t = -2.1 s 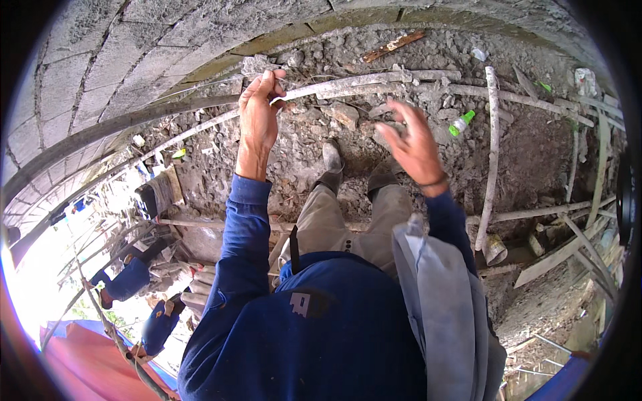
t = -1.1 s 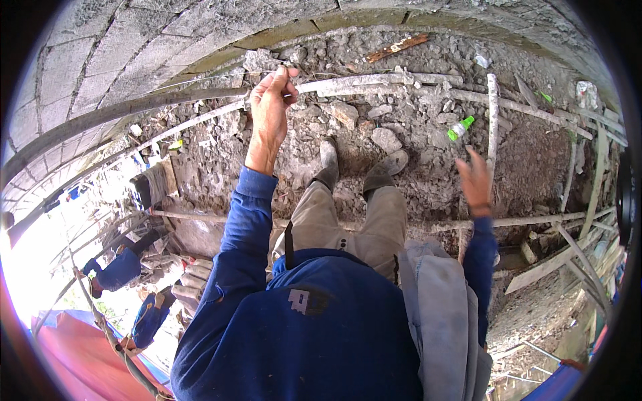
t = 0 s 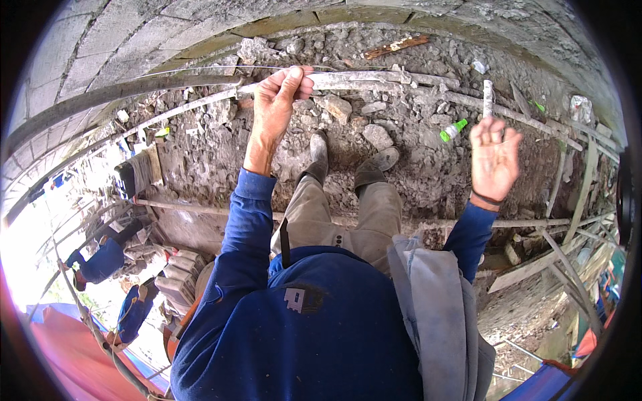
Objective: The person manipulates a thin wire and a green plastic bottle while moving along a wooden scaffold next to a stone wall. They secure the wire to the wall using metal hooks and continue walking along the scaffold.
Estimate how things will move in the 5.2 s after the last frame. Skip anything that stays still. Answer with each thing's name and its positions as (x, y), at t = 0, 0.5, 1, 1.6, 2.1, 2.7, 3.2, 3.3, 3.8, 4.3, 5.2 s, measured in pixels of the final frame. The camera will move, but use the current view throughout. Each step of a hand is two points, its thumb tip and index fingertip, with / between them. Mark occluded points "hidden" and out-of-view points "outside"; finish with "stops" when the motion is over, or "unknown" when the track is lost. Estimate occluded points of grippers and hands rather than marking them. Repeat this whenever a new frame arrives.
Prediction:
green plastic bottle wound with line: (453, 130) (453, 130) (453, 130) (453, 130) (453, 130) (449, 130) (455, 150) (474, 158) (517, 97) (539, 100) hidden
thin white line: (316, 67) (311, 78) (240, 82) (237, 77) (287, 98) (363, 105) (451, 126) (488, 131) hidden hidden hidden
left hand: (297, 72)/(309, 72) (275, 69)/(295, 64) (186, 76)/(185, 67) (182, 55)/(184, 44) (237, 62)/(247, 66) (353, 117)/(346, 114) (473, 138)/(459, 133) (513, 147)/(494, 141) (547, 144)/(542, 127) (565, 141)/(554, 125) unknown
right hand: (520, 136)/(512, 139) (535, 150)/(529, 157) (539, 144)/(530, 134) (524, 151)/(516, 145) (478, 153)/(477, 148) (439, 129)/(456, 141) (460, 154)/(466, 155) (484, 172)/(486, 165) (536, 143)/(551, 142) (561, 134)/(568, 143) (556, 238)/(553, 237)

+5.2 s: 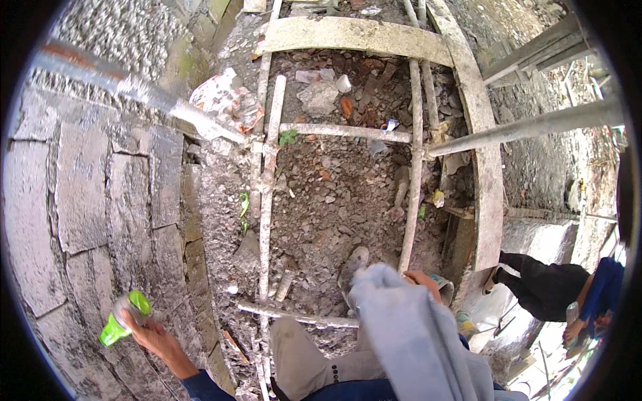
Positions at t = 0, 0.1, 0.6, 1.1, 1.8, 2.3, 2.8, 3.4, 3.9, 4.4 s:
green plastic bottle wound with line: (124, 318) (107, 281) (123, 115) (169, 45) outside outside outside outside outside outside
thin white line: hidden hidden hidden hidden hidden (94, 115) (85, 162) (85, 179) (82, 152) (101, 236)
left hand: (121, 315)/(129, 313) (105, 273)/(113, 273) (126, 113)/(132, 114) (172, 66)/(174, 76) (133, 180)/(141, 175) (77, 91)/(76, 130) (101, 132)/(98, 152) (104, 140)/(107, 153) (100, 113)/(110, 146) (131, 195)/(112, 191)
right hand: (406, 281)/(406, 275) (424, 265)/(423, 261) (294, 48)/(294, 50) (166, 64)/(179, 54) outside outside outside outside outside outside

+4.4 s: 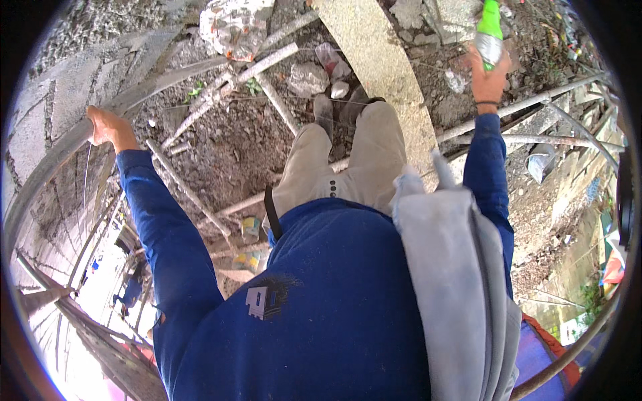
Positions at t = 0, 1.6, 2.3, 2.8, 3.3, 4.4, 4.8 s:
green plastic bottle wound with line: (488, 35) (548, 55) (591, 113) (563, 106) (604, 96) hidden hidden
left hand: (106, 128)/(95, 125) (93, 89)/(89, 106) (87, 110)/(85, 99) (94, 109)/(90, 119) outside unknown
right hand: (471, 48)/(500, 46) (525, 48)/(549, 63) (575, 140)/(601, 138) (556, 123)/(574, 118) unknown

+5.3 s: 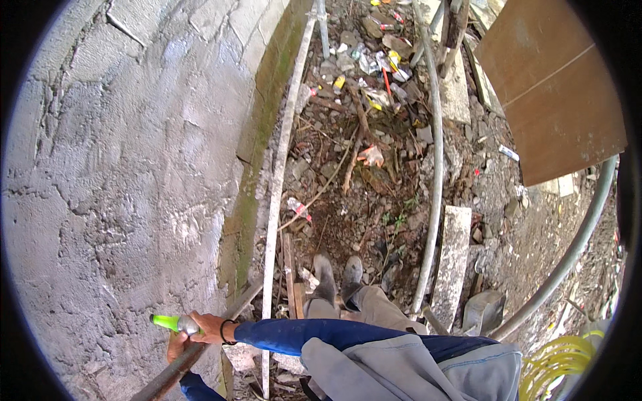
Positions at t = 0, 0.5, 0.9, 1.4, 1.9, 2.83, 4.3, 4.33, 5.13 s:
green plastic bottle wound with line: (177, 324) (303, 100) (381, 32) (377, 20) outside (276, 12) outside outside outside
thin white line: hidden hidden hidden hidden (169, 188) (258, 29) hidden hidden (286, 6)
left hand: (180, 333)/(185, 317) (249, 346)/(240, 349) (293, 223)/(271, 216) (206, 127)/(211, 140) (245, 67)/(232, 78) (277, 8)/(286, 19) outside outside (275, 4)/(277, 8)
right hand: (192, 337)/(189, 313) (295, 120)/(308, 118) (379, 43)/(388, 41) (386, 24)/(377, 29) outside (284, 8)/(280, 16) outside outside outside

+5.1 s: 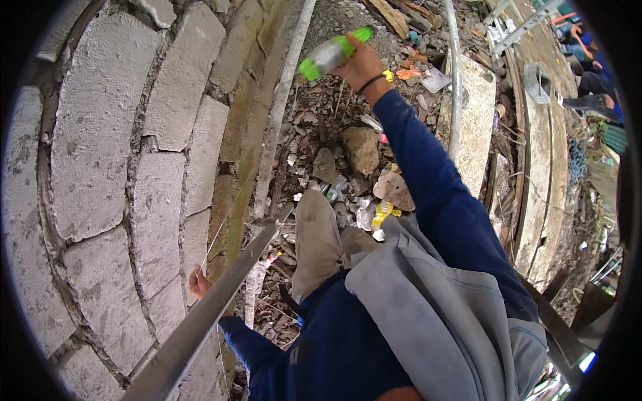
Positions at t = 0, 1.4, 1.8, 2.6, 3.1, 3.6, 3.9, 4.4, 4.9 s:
green plastic bottle wound with line: (333, 54) (338, 19) outside outside outside outside outside (296, 4) (303, 1)
thin white line: (214, 244) hidden hidden (364, 11) hidden hidden hidden hidden hidden
left hand: (197, 267)/(202, 271) (291, 222)/(284, 217) (289, 114)/(292, 124) (318, 51)/(318, 57) (296, 18)/(295, 25) (283, 2)/(285, 6) outside (279, 19)/(279, 24) (277, 24)/(277, 26)
right hand: (352, 35)/(341, 37) outside/(323, 4) outside outside outside outside outside (300, 1)/outside outside

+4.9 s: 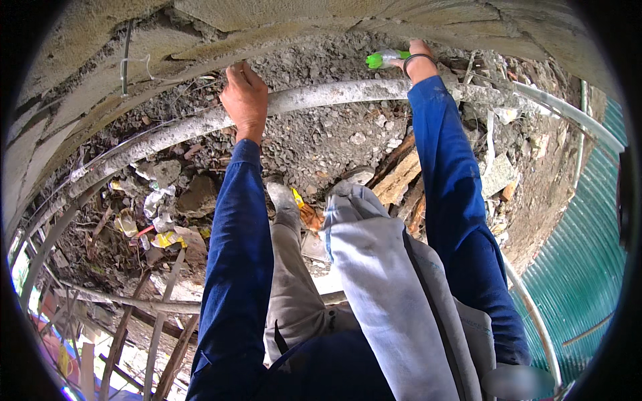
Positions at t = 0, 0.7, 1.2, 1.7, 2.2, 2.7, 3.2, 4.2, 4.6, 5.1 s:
green plastic bottle wound with line: (388, 59) (386, 81) (386, 81) (386, 81) (386, 81) (386, 81) (386, 81) (386, 81) (386, 81) hidden
thin white line: hidden (178, 102) (155, 134) (119, 179) (115, 129) (109, 69) (110, 44) (162, 45) (203, 38) (195, 48)
left hand: (246, 65)/(242, 67) (245, 71)/(243, 73) (253, 73)/(245, 71) (230, 127)/(213, 138) (398, 78)/(400, 86) (442, 37)/(435, 17) (379, 55)/(396, 48) (231, 73)/(227, 82) (231, 70)/(227, 78) (183, 94)/(170, 96)
right hand: (408, 39)/(409, 44) (387, 51)/(386, 53) (392, 46)/(389, 53) (396, 20)/(403, 39) (341, 28)/(338, 20) (206, 39)/(181, 32) outside (220, 11)/(206, 3) (218, 6)/outside (214, 13)/(202, 4)

